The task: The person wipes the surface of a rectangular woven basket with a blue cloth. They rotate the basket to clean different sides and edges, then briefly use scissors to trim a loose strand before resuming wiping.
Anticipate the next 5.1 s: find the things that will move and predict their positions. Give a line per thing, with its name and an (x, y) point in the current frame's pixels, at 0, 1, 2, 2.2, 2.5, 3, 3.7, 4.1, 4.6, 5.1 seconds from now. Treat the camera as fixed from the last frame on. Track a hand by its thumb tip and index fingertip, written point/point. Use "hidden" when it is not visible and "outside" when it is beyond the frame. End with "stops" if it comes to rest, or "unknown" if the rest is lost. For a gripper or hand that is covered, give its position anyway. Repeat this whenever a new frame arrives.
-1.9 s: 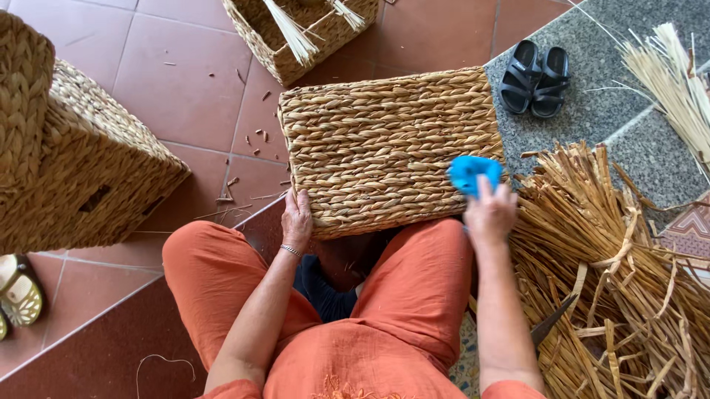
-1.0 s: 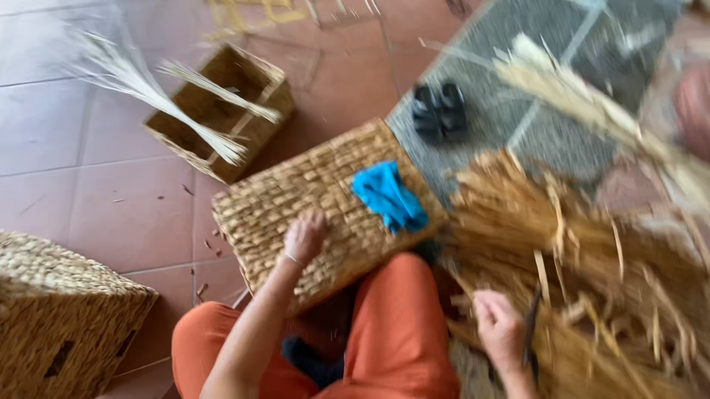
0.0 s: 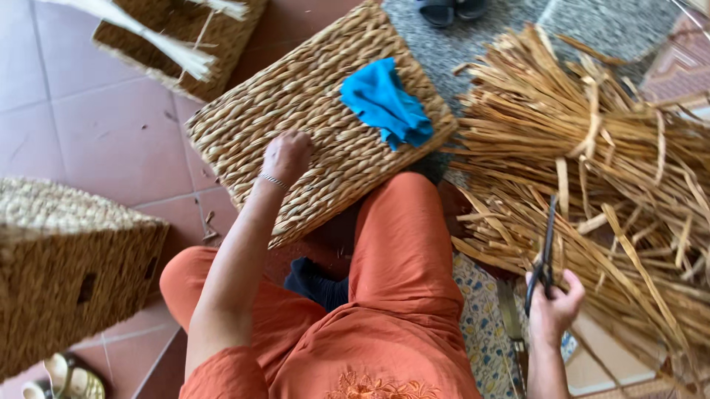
rectangular woven basket: (319, 122) (317, 120) (308, 120) (308, 121) (314, 118) (316, 122) (314, 121) (315, 123) (315, 142) (324, 148)
large black-handled scissors: (545, 260) (358, 163) (393, 164) (398, 163) (400, 159) (390, 151) (375, 145) (370, 144) (428, 157) (571, 189)
left hand: (312, 147)/(306, 147) (302, 145)/(304, 143) (283, 183)/(286, 182) (300, 178)/(300, 175) (324, 136)/(328, 131) (327, 131)/(330, 120) (329, 120)/(336, 113) (330, 119)/(335, 111) (276, 124)/(274, 123) (267, 182)/(223, 177)
right hand: (530, 277)/(565, 276) (377, 184)/(363, 149) (404, 188)/(403, 153) (409, 187)/(410, 155) (409, 183)/(412, 151) (406, 174)/(401, 141) (389, 166)/(384, 137) (383, 160)/(379, 129) (423, 178)/(439, 143) (528, 182)/(545, 177)

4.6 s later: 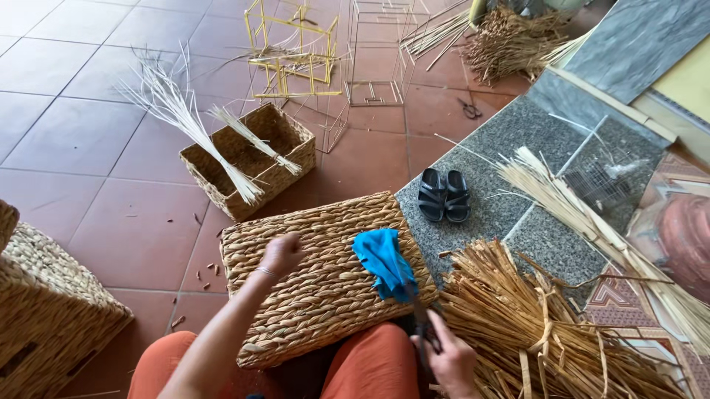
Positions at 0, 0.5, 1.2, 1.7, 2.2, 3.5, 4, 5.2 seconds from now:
rectangular woven basket: (324, 275) (329, 282) (330, 267) (338, 264) (330, 269) (328, 261) (334, 276) (325, 269)
blue cloth: (384, 262) (384, 262) (378, 249) (219, 303) (400, 212) (352, 297) (253, 334) (431, 224)
large black-handled scissors: (422, 319) (545, 392) stops
left hand: (298, 250)/(296, 249) (268, 297)/(231, 281) (254, 318)/(241, 310) (256, 320)/(252, 315) (256, 320)/(243, 311) (243, 316)/(249, 308) (239, 329)/(247, 319) (239, 262)/(228, 250)
right hand: (414, 338)/(433, 310) (505, 370)/(520, 371) (382, 269)/(383, 246) (247, 311)/(231, 307) (391, 227)/(393, 214) (367, 315)/(364, 313) (276, 360)/(258, 349) (435, 229)/(435, 222)

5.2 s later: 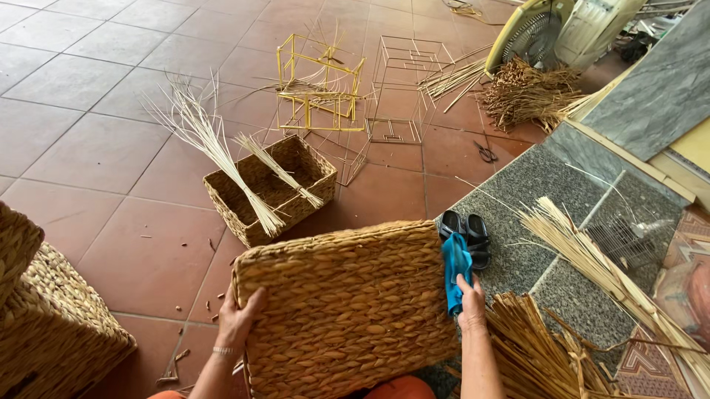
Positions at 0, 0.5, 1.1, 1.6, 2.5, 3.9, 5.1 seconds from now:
rectangular woven basket: (346, 308) (358, 308) (370, 296) (360, 307) (361, 297) (299, 338) (319, 317)
blue cloth: (456, 269) (482, 310) (279, 347) (473, 280) (469, 278) (410, 306) (464, 299)
left hand: (261, 293)/(249, 278) (257, 366)/(239, 342) (295, 370)/(262, 326) (305, 383)/(269, 334) (306, 377)/(258, 327) outside/(283, 342) outside/(200, 354)
right hand: (460, 275)/(459, 267) (488, 313)/(492, 305) (305, 379)/(292, 366) (474, 303)/(478, 289) (473, 290)/(485, 277) (405, 330)/(420, 312) (454, 327)/(463, 300)

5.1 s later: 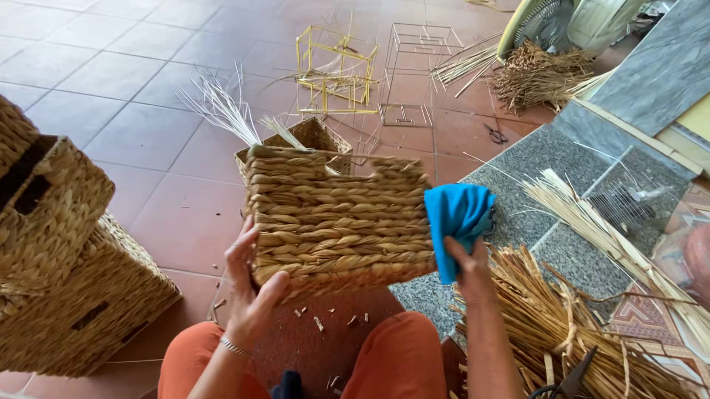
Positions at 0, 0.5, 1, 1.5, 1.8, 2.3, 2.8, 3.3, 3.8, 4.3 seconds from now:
rectangular woven basket: (338, 224) (408, 236) (417, 243) (408, 248) (407, 239) (407, 238) (407, 238) (401, 232) (414, 226) (413, 219)
blue cloth: (457, 222) (514, 236) (353, 228) (513, 224) (507, 211) (416, 214) (384, 221) (520, 223) (387, 241) (523, 246)
left hand: (286, 274)/(254, 229) (370, 265)/(337, 230) (385, 287)/(340, 241) (382, 287)/(348, 242) (383, 279)/(347, 237) (380, 274)/(345, 232) (381, 271)/(344, 229) (377, 262)/(344, 224) (356, 241)/(340, 215) (362, 235)/(344, 207)
right hand: (450, 243)/(457, 225) (507, 249)/(524, 239) (368, 259)/(373, 229) (509, 239)/(525, 229) (479, 230)/(516, 223) (403, 235)/(418, 230) (363, 251)/(395, 229) (499, 239)/(527, 246) (383, 269)/(401, 258) (500, 251)/(516, 254)

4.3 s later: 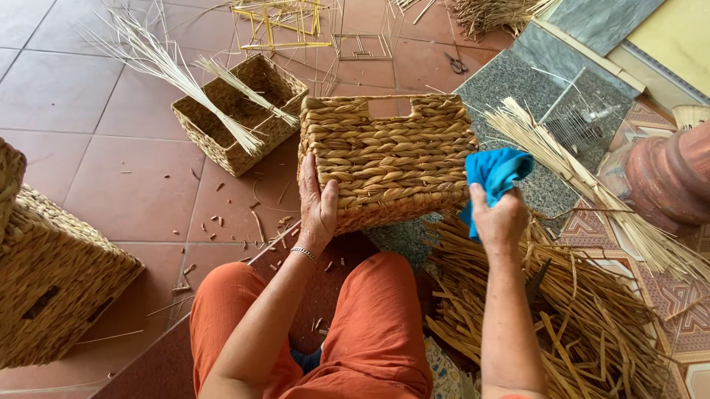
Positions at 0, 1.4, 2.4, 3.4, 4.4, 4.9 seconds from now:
rectangular woven basket: (386, 161) (385, 157) (390, 150) (390, 152) (388, 154) (390, 147)
blue cloth: (496, 180) (487, 166) (451, 132) stops
large black-handled scissors: (534, 286) (534, 286) (534, 286) (531, 257) (424, 210) (508, 260)
left hand: (333, 183)/(309, 154) (366, 195)/(355, 186) (363, 188)/(362, 185) (358, 188)/(359, 180) (357, 183)/(368, 174) (369, 170)/(358, 166)
right hand: (474, 187)/(489, 189) (467, 184)/(487, 181) (541, 239)/(542, 240) (504, 289)/(526, 265) (415, 255)/(424, 212) (490, 267)/(509, 257)

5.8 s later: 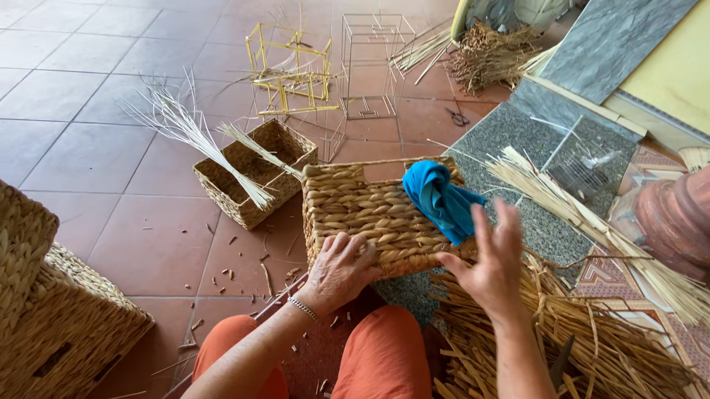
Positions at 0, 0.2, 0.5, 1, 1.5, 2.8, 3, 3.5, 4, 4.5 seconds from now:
rectangular woven basket: (386, 219) (385, 230) (381, 229) (388, 224) (381, 226) (291, 225) (269, 234) (226, 270) (279, 257) (315, 261)
blue cloth: (442, 199) (433, 200) (433, 193) (356, 205) (465, 184) (396, 221) (341, 243) (385, 248) (420, 232) (412, 235)
left hand: (374, 275)/(377, 265) (366, 274)/(359, 246) (348, 256)/(306, 215) (333, 246)/(303, 208) (328, 237)/(302, 208) (201, 264)/(192, 237) (202, 263)/(185, 227) (141, 320)/(90, 285) (189, 330)/(154, 297) (236, 301)/(208, 286)
right hand: (445, 259)/(479, 214) (426, 226)/(442, 194) (429, 220)/(448, 191) (374, 232)/(371, 206) (447, 207)/(474, 188) (391, 237)/(399, 231) (343, 265)/(353, 253) (388, 246)/(389, 237) (420, 238)/(424, 223) (407, 257)/(418, 251)

